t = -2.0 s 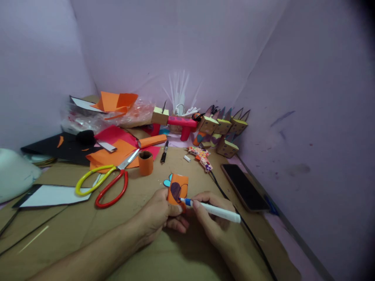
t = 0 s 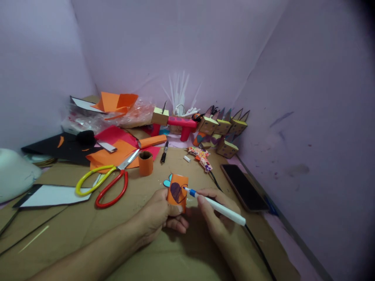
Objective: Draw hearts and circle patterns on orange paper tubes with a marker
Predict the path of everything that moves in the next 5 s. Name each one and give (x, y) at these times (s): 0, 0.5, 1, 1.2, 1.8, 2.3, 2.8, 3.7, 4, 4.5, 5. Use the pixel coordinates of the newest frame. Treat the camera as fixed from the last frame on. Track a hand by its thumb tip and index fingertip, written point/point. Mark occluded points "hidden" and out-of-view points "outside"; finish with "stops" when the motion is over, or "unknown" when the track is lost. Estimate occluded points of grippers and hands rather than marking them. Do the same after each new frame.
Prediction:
right hand: (201, 196)/(197, 197) (198, 197)/(194, 195) (196, 203)/(192, 210) (199, 199)/(195, 203) (194, 203)/(192, 210) (195, 200)/(193, 204) (197, 200)/(195, 206) (193, 204)/(190, 210) (197, 202)/(195, 209) (196, 202)/(194, 210) (196, 202)/(191, 204)

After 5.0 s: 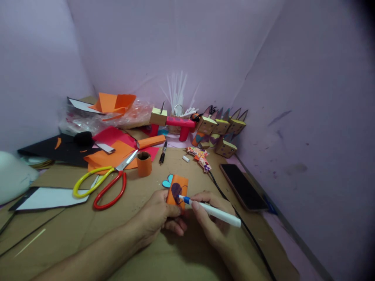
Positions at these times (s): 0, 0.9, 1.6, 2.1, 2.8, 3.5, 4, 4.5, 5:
white marker with blue collar: (211, 210) (208, 210) (210, 211) (211, 210) (225, 198) (207, 179) (205, 181) stops
right hand: (195, 203)/(190, 204) (192, 204)/(188, 204) (192, 205)/(189, 209) (193, 203)/(191, 211) (213, 186)/(207, 181) (191, 181)/(195, 171) (190, 180)/(194, 174) (191, 183)/(195, 175) (191, 184)/(194, 175)

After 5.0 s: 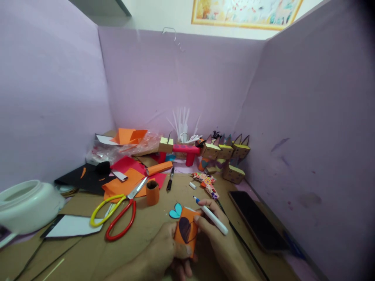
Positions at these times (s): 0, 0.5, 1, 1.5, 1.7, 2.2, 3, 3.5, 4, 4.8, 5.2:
white marker with blue collar: (211, 215) (209, 217) (210, 217) (211, 217) (210, 217) (234, 246) (226, 246) (222, 249) (219, 249) (222, 254) (220, 249)
left hand: (198, 249)/(195, 238) (197, 251)/(194, 238) (197, 253)/(194, 241) (200, 254)/(196, 241) (199, 251)/(194, 241) (197, 252)/(192, 242) (196, 252)/(193, 243) (195, 253)/(193, 242) stops
right hand: (196, 216)/(199, 206) (194, 218)/(198, 208) (195, 217)/(199, 207) (196, 218)/(200, 207) (195, 218)/(199, 208) (228, 232)/(213, 222) (209, 235)/(208, 237) (206, 235)/(204, 237) (204, 237)/(203, 240) (203, 241)/(203, 247) (204, 237)/(202, 238)

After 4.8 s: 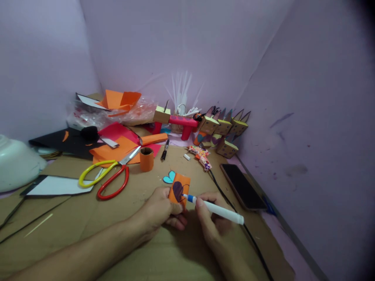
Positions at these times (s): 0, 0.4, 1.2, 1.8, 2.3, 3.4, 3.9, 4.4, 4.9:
right hand: (197, 198)/(196, 204) (198, 196)/(195, 197) (199, 196)/(197, 197) (197, 200)/(195, 205) (201, 196)/(198, 196) (200, 198)/(198, 203) (199, 195)/(197, 196) (195, 201)/(194, 209) (202, 195)/(199, 196)

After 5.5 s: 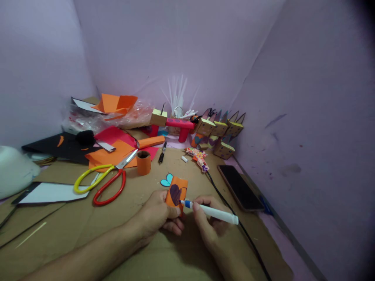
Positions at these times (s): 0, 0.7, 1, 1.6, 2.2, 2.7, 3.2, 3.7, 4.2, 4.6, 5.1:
white marker with blue collar: (210, 212) (212, 207) (212, 208) (217, 210) (217, 207) (215, 209) (212, 209) (212, 216) (213, 210) stops
right hand: (195, 202)/(192, 208) (198, 198)/(195, 199) (197, 199)/(195, 201) (201, 199)/(199, 203) (202, 199)/(202, 196) (201, 199)/(198, 201) (199, 198)/(196, 199) (197, 204)/(195, 213) (200, 199)/(197, 200) stops

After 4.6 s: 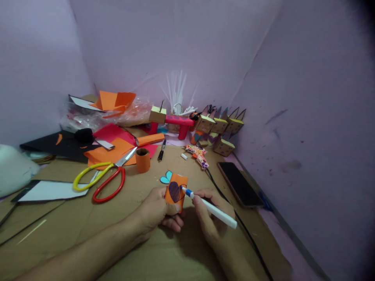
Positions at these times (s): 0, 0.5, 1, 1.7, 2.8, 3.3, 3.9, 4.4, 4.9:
right hand: (197, 197)/(194, 198) (197, 196)/(194, 197) (198, 198)/(195, 201) (196, 199)/(193, 201) (199, 196)/(196, 197) (197, 198)/(195, 206) (200, 196)/(198, 200) (199, 195)/(196, 199) (197, 201)/(195, 210)

